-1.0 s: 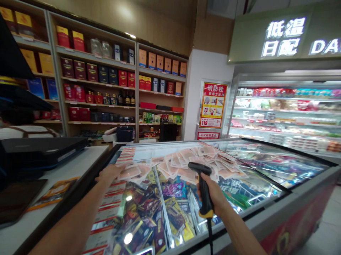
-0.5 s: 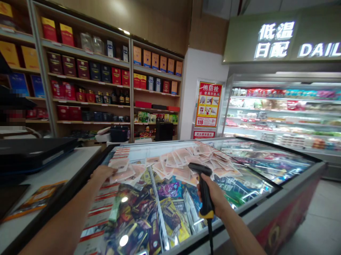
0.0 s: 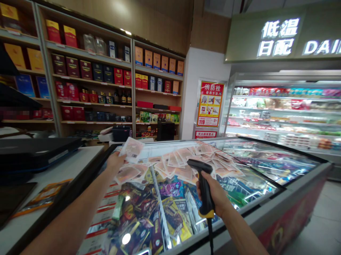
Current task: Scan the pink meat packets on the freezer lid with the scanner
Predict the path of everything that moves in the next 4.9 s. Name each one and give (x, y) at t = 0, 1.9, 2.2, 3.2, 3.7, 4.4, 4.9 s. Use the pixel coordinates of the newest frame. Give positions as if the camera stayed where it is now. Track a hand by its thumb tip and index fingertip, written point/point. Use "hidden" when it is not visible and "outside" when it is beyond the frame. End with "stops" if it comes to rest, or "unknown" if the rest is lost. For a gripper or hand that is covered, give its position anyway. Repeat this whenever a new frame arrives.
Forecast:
black and yellow barcode scanner: (204, 186) (238, 187) (215, 189) (161, 199) (163, 198) (194, 186) (224, 193)
pink meat packet: (132, 149) (199, 164) (199, 164) hidden hidden hidden hidden
pink meat packet: (127, 173) (127, 173) (127, 173) (131, 175) (130, 175) (155, 160) (194, 161)
left hand: (126, 156)/(125, 155) (194, 165)/(192, 164) (166, 165)/(163, 159) (133, 176)/(126, 171) (136, 176)/(124, 170) (153, 155)/(152, 155) (188, 156)/(187, 156)
right hand: (201, 172)/(197, 179) (237, 175)/(231, 179) (213, 175)/(209, 180) (158, 182)/(156, 194) (160, 180)/(158, 189) (193, 172)/(189, 177) (222, 176)/(216, 181)

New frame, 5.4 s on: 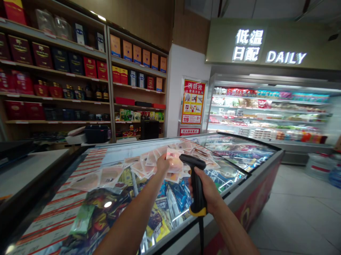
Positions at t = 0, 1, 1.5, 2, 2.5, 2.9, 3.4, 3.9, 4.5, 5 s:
black and yellow barcode scanner: (197, 183) (193, 180) (180, 181) (180, 184) (181, 185) (178, 189) (186, 185) (203, 181) (201, 183) (177, 192)
pink meat packet: (175, 161) (160, 193) stops
pink meat packet: hidden (111, 176) (109, 177) (112, 181) (136, 161) (147, 154) (152, 153) (171, 162) (198, 184) (198, 184)
left hand: (172, 156)/(171, 155) (142, 166)/(139, 159) (118, 177)/(109, 175) (110, 192)/(111, 183) (137, 155)/(138, 157) (146, 149)/(147, 149) (151, 149)/(150, 149) (168, 157)/(167, 157) (158, 167)/(157, 160) unknown
right hand: (196, 168)/(191, 174) (191, 167)/(190, 173) (179, 169)/(177, 174) (179, 170)/(177, 176) (180, 171)/(176, 176) (176, 172)/(171, 178) (185, 169)/(181, 179) (202, 167)/(199, 173) (200, 169)/(196, 174) (175, 176)/(172, 182)

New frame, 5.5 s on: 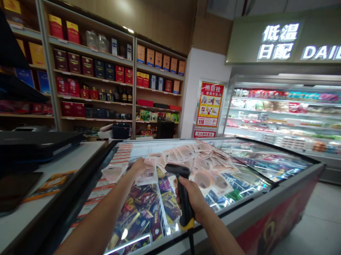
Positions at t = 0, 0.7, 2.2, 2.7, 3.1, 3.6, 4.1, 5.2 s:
black and yellow barcode scanner: (183, 194) (203, 187) (219, 179) (204, 180) (202, 180) (203, 177) (205, 175) (218, 175)
pink meat packet: (147, 171) (174, 152) (192, 163) stops
pink meat packet: (113, 174) (113, 174) (113, 174) (116, 174) (135, 161) (170, 155) (178, 155) (164, 163)
left hand: (153, 160)/(153, 162) (173, 149)/(171, 146) (186, 165)/(183, 151) (126, 165)/(119, 161) (137, 153)/(137, 155) (168, 149)/(169, 148) (174, 148)/(176, 149) (182, 174)/(172, 161)
right hand: (181, 176)/(178, 184) (202, 170)/(196, 176) (218, 167)/(215, 171) (202, 167)/(200, 172) (201, 167)/(197, 172) (203, 164)/(198, 169) (206, 161)/(199, 166) (219, 163)/(213, 167)

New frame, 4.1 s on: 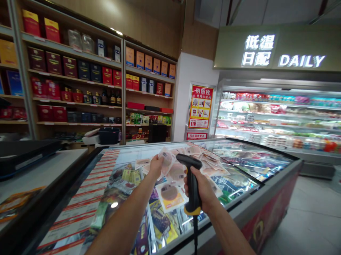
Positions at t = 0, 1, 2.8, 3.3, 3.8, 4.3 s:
black and yellow barcode scanner: (192, 183) (205, 181) (145, 163) (112, 178) (118, 185) (121, 184)
pink meat packet: (166, 161) (152, 169) hidden hidden hidden hidden
pink meat packet: hidden hidden (180, 163) (185, 176) (182, 159) (180, 159)
left hand: (162, 154)/(164, 155) (170, 181)/(161, 167) unknown
right hand: (192, 167)/(186, 173) (206, 168)/(201, 173) (147, 159)/(144, 156) (188, 184)/(195, 172) (184, 164)/(186, 162) (183, 163)/(186, 159)

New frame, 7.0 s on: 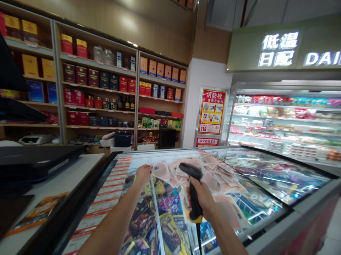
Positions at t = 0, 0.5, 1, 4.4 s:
black and yellow barcode scanner: (194, 191) (204, 189) (224, 196) (211, 194)
pink meat packet: hidden (120, 186) (110, 195) (98, 201)
right hand: (191, 178)/(189, 189) (202, 178)/(200, 185) (221, 183)/(220, 188) (207, 182)/(207, 189)

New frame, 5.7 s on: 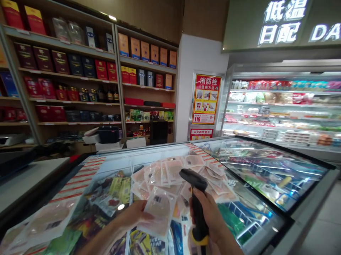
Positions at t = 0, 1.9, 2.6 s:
black and yellow barcode scanner: (198, 204) (149, 231) (178, 213)
pink meat packet: (158, 210) (56, 213) (48, 221)
left hand: (154, 222)/(160, 214) (46, 222)/(49, 218) (141, 181)/(139, 175)
right hand: (194, 188)/(190, 198) (147, 210)/(150, 216) (176, 200)/(176, 207)

